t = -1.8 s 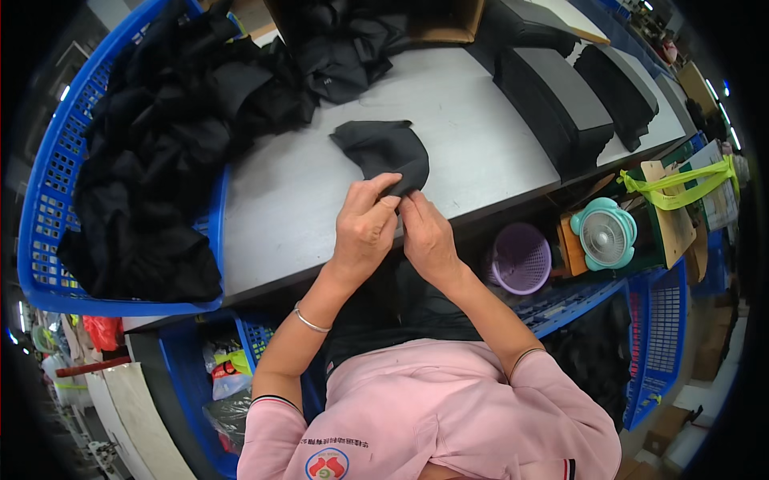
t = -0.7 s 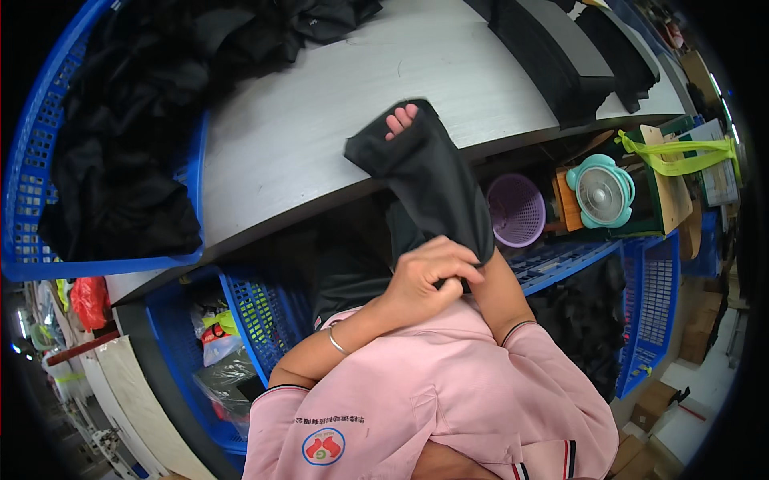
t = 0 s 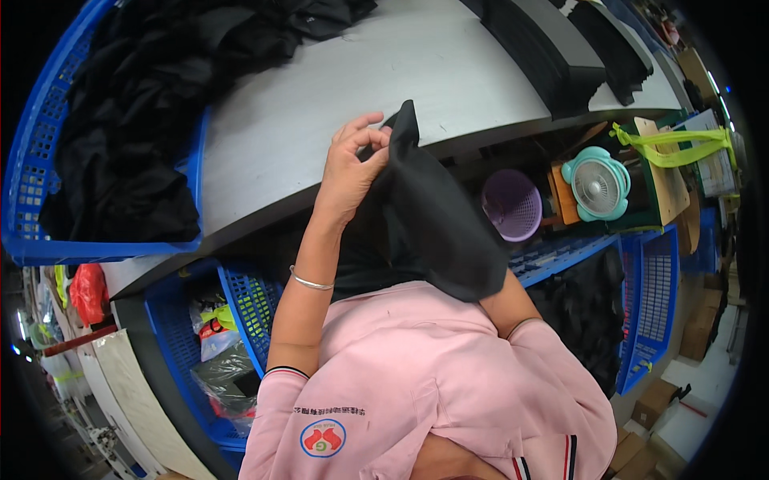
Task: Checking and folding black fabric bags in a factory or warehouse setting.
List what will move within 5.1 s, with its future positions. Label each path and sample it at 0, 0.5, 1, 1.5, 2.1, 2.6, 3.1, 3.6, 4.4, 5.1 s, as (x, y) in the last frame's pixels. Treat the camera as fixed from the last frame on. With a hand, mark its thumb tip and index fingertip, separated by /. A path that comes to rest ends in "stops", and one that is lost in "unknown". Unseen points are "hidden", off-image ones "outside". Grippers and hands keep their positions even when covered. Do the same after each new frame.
black fabric bag with loop: (440, 216) (455, 132) (344, 163) (385, 173) (424, 217) (343, 207) (346, 211) (333, 219) (341, 203) (349, 188)
left hand: (395, 149)/(392, 146) (446, 207)/(460, 194) (290, 86)/(301, 86) (346, 119)/(349, 120) (401, 187)/(429, 177) (376, 162)/(352, 119) unknown
right hand: (459, 190)/(441, 163) (456, 142)/(442, 126) (373, 254)/(363, 226) (418, 139)/(411, 130) (346, 205)/(347, 214) (418, 184)/(427, 154) (420, 161)/(415, 158) (409, 191)/(410, 203) (403, 158)/(406, 122) (400, 162)/(421, 114)

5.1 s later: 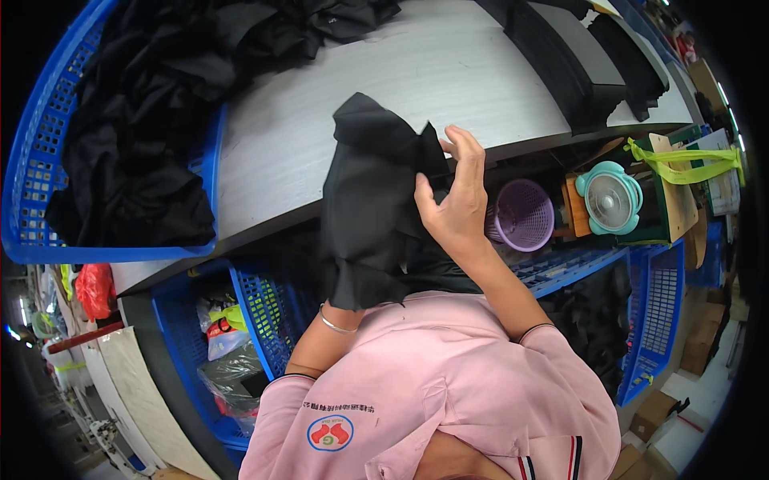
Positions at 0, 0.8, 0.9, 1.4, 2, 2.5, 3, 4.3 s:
black fabric bag with loop: (373, 202) (377, 227) (379, 200) (386, 95) (401, 94) (387, 88) (396, 81) (389, 99)
right hand: (424, 177)/(450, 130) (447, 221)/(447, 216) (457, 243)/(468, 236) (460, 40)/(459, 33) (413, 131)/(411, 130) (460, 105)/(467, 111) (462, 122)/(470, 99) (474, 234)/(475, 203)

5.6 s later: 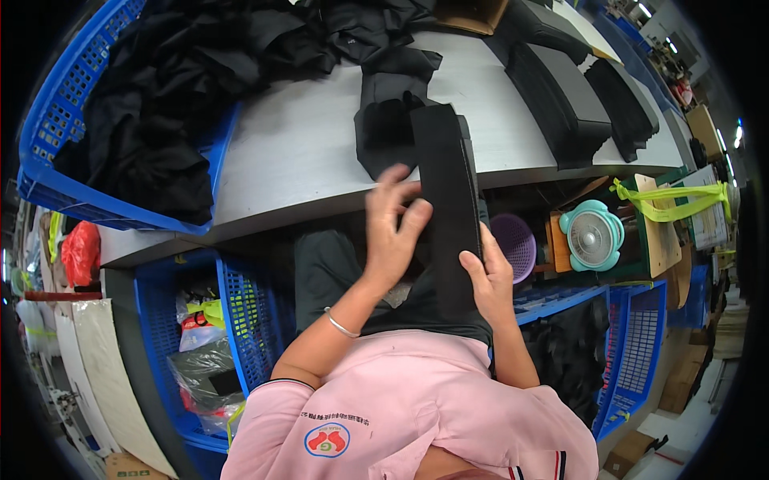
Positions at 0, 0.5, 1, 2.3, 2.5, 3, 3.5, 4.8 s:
black fabric bag with loop: (390, 114) (412, 100) (424, 123) (457, 150) (454, 149) (431, 132) (450, 134) (361, 157)
flat dark gray insert panel: (448, 198) (432, 213) hidden hidden hidden hidden hidden hidden
left hand: (429, 207)/(419, 187) (396, 162)/(426, 126) (421, 217)/(465, 191) (416, 218)/(436, 178) (414, 223)/(429, 181) (366, 205)/(366, 183) (410, 207)/(412, 228) (328, 188)/(347, 178)
right hand: (465, 253)/(473, 221) (441, 200)/(439, 169) (430, 184)/(437, 188) (482, 172)/(467, 153) (478, 169)/(463, 151) (425, 188)/(423, 170) (407, 201)/(408, 175) (365, 256)/(374, 242)

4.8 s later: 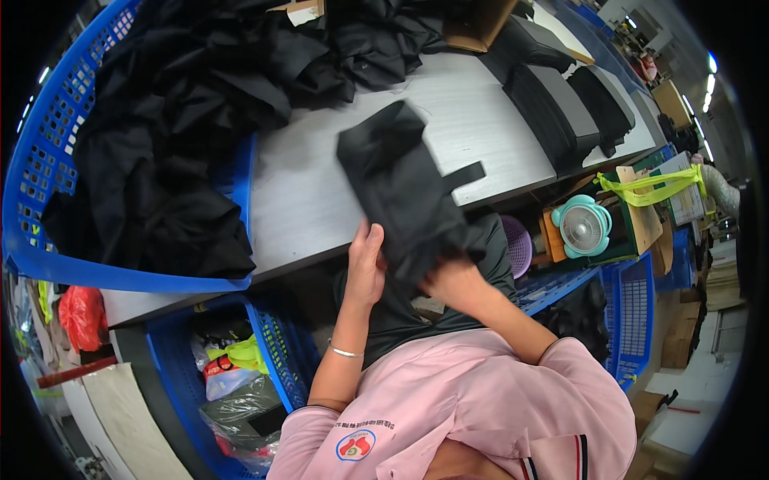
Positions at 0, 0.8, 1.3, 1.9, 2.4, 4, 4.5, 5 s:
black fabric bag with loop: (402, 192) (427, 256) (417, 254) (429, 225) (419, 200) (534, 351) (518, 343) hidden
left hand: (378, 226)/(387, 212) (388, 237)/(415, 237) (423, 248)/(417, 236) (437, 233)/(439, 221) (415, 173)/(409, 158) (668, 318)/(667, 307) unknown
right hand: (414, 282)/(419, 268) (454, 251)/(451, 253) (494, 245)/(474, 242) (480, 224)/(478, 221) (468, 211)/(460, 214) (559, 369)/(563, 366) (519, 431)/(521, 438) (530, 433)/(529, 437)

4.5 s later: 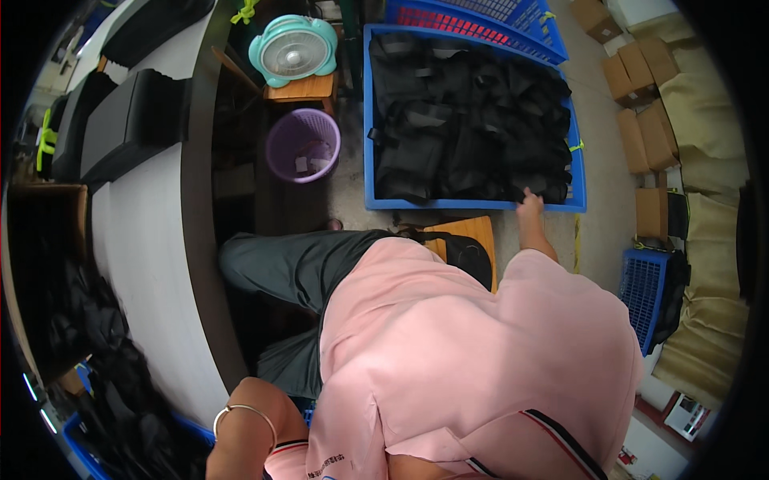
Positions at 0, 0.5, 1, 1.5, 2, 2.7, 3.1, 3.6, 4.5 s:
black fabric bag with loop: hidden hidden hidden (108, 352) (124, 379) (152, 380) (161, 350) (174, 344) (191, 360)
right hand: (522, 184)/(532, 183) (526, 188)/(532, 187) (387, 103)/(384, 85) (157, 328)/(145, 332) (179, 350)/(165, 353) (199, 344)/(194, 342) (138, 312)/(139, 311) (200, 346)/(200, 343) (199, 315)/(181, 309)

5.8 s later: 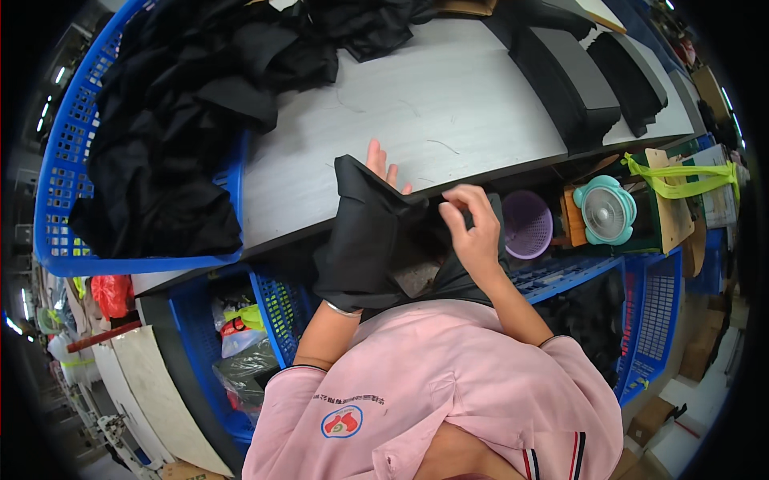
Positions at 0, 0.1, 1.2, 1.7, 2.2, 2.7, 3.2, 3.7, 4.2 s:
black fabric bag with loop: (367, 238) (378, 243) (396, 239) (392, 214) (412, 129) (423, 127) (419, 122) (404, 114) (406, 116)
left hand: (368, 169)/(374, 145) (392, 176)/(394, 151) (441, 239)/(454, 197) (392, 221)/(397, 194) (380, 196)/(386, 189) (399, 133)/(413, 146) (428, 154)/(428, 150) (357, 145)/(356, 136) (415, 162)/(414, 149)
right hand: (434, 213)/(438, 207) (412, 205)/(421, 195) (460, 189)/(454, 167) (474, 219)/(475, 224) (488, 128)/(484, 124) (426, 173)/(435, 171) (419, 177)/(424, 162) (470, 153)/(476, 146) (449, 156)/(455, 145)

